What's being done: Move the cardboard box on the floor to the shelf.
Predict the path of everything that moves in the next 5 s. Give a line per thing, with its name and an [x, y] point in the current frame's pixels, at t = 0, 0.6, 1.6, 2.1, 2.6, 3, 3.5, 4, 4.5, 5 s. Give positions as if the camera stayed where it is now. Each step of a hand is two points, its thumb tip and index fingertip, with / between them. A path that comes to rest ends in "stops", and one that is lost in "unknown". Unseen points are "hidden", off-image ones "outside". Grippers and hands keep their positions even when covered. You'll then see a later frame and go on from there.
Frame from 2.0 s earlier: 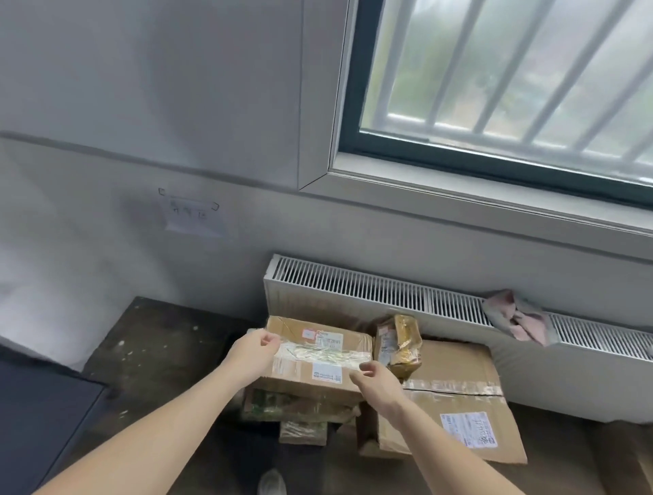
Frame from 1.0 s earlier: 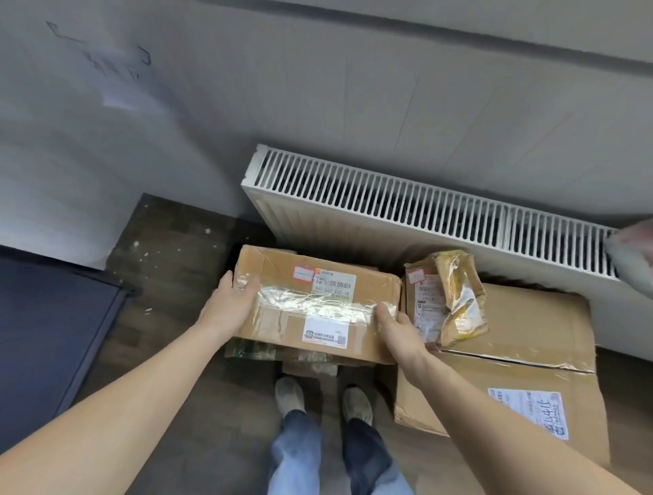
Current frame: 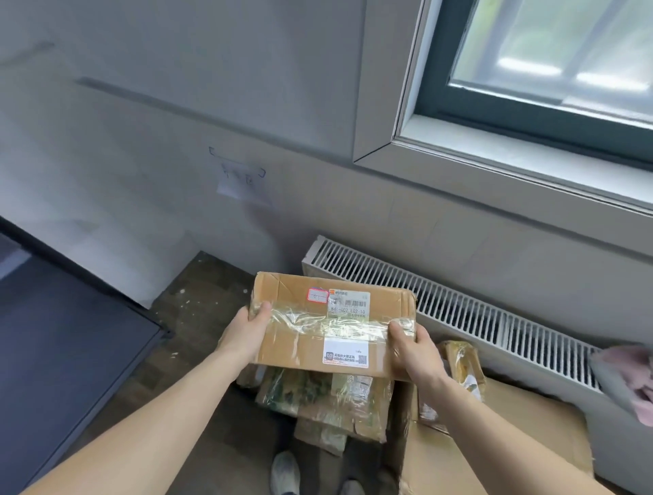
taped cardboard box with white label: [333, 327] [320, 316] [25, 306] outside outside outside hidden hidden hidden hidden
left hand: [265, 299]/[261, 310] [231, 294]/[230, 305] outside unknown
right hand: [394, 322]/[402, 321] [393, 303]/[397, 297] [184, 207]/[204, 214] outside outside outside unknown

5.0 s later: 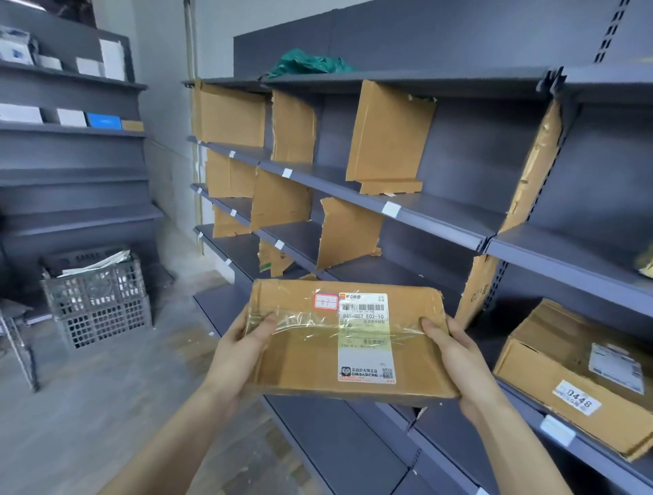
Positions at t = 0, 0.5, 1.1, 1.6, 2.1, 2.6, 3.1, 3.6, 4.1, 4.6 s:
taped cardboard box with white label: [349, 340] [285, 285] [352, 249] [347, 234] [348, 195] [364, 124] [406, 144] [420, 164] [415, 161] [402, 161]
cardboard divider sheet with folded flap: [391, 138] [391, 138] [391, 138] [391, 138] [391, 138] [391, 138] [391, 138] [391, 138] [391, 138] [337, 177]
left hand: [278, 311]/[277, 302] [235, 265]/[234, 261] [317, 237]/[315, 237] [336, 227]/[335, 226] [343, 198]/[349, 199] [356, 119]/[364, 109] [389, 142]/[392, 127] [397, 171]/[394, 156] [364, 155]/[360, 132] [326, 182]/[322, 193]
right hand: [425, 318]/[421, 308] [352, 272]/[352, 271] [411, 258]/[415, 254] [418, 267]/[429, 267] [432, 215]/[448, 218] [457, 129]/[473, 129] [487, 156]/[498, 155] [489, 180]/[509, 175] [477, 193]/[507, 174] [434, 216]/[441, 208]

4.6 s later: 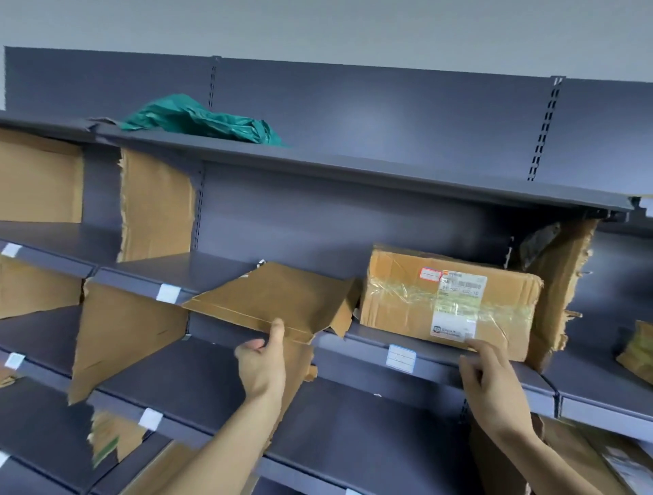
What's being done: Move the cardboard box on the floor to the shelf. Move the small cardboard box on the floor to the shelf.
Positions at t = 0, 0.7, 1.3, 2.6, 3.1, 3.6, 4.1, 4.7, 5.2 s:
cardboard divider sheet with folded flap: [276, 298] [317, 241] [282, 312] stops
left hand: [278, 322]/[268, 341] [312, 293]/[317, 287] [315, 292]/[283, 252] unknown
right hand: [466, 363]/[465, 346] [460, 420]/[458, 401] [460, 460]/[455, 436] unknown

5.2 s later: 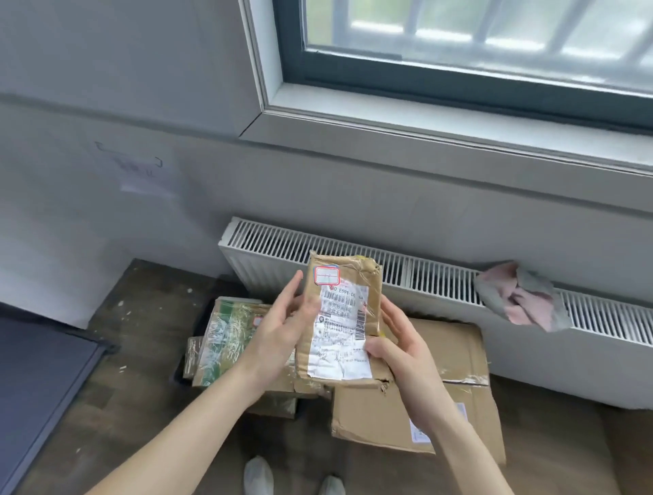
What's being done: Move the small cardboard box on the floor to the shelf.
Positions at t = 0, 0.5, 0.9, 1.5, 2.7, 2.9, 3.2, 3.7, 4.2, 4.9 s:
small crumpled cardboard box: [342, 319] [292, 328] outside hidden hidden hidden hidden hidden hidden hidden
left hand: [323, 297]/[306, 268] [223, 324]/[232, 258] unknown
right hand: [364, 349]/[367, 297] [341, 379]/[332, 285] outside unknown

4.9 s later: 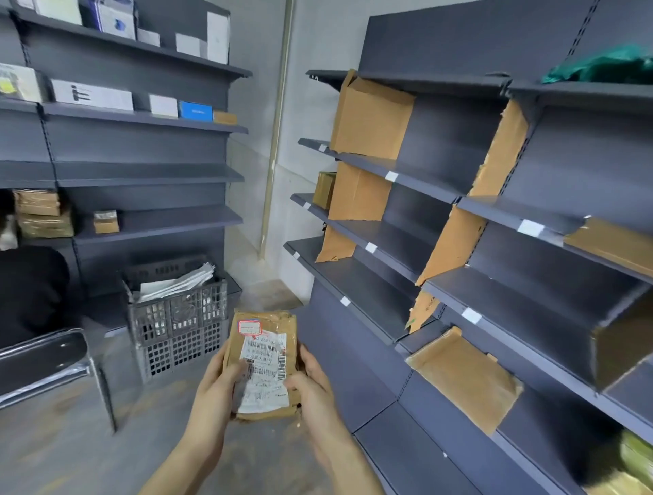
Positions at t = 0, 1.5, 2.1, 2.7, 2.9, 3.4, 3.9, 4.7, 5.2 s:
small crumpled cardboard box: [263, 364] [384, 286] [403, 297] [421, 293] [435, 281] [417, 261] [400, 279] [543, 467] outside
left hand: [245, 363]/[249, 338] [375, 282]/[384, 274] [397, 287]/[402, 279] [418, 288]/[414, 283] [424, 275]/[434, 265] [405, 249]/[414, 241] [392, 258]/[391, 260] [533, 436]/[530, 429] outside
right hand: [289, 388]/[282, 347] [387, 301]/[394, 288] [404, 315]/[415, 297] [411, 313]/[426, 295] [435, 295]/[446, 279] [425, 284]/[432, 264] [403, 303]/[408, 285] outside/[563, 475] outside

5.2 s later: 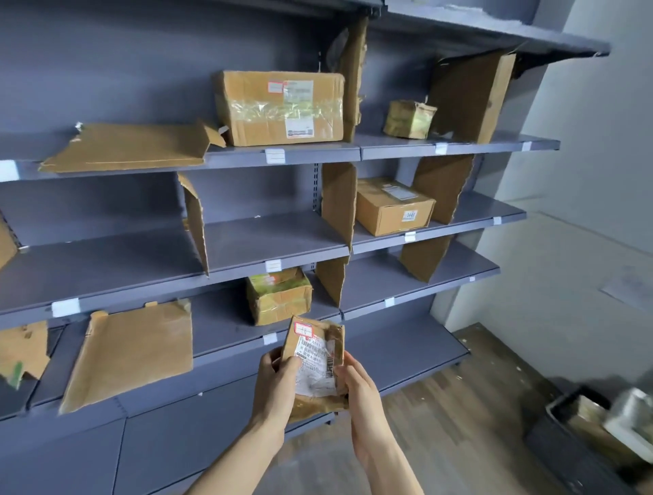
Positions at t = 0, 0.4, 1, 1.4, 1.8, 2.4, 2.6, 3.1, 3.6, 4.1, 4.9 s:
small crumpled cardboard box: [313, 365] [376, 349] [467, 316] [514, 306] [570, 304] [557, 274] [546, 268] [527, 272] [498, 293] [493, 295] [478, 264]
left hand: [296, 358]/[291, 351] [359, 341]/[353, 333] [449, 309]/[447, 302] [506, 295]/[497, 290] [565, 293]/[549, 288] [548, 271]/[541, 265] [538, 263]/[525, 261] [519, 272]/[514, 268] [495, 295]/[489, 288] [491, 297]/[484, 289] [475, 266]/[471, 259]
right hand: [339, 375]/[327, 353] [400, 361]/[389, 340] [481, 331]/[473, 314] [526, 326]/[519, 310] [586, 318]/[578, 304] [574, 285]/[563, 270] [563, 278]/[550, 266] [540, 276]/[530, 268] [509, 295]/[499, 288] [504, 300]/[494, 294] [487, 264]/[480, 259]

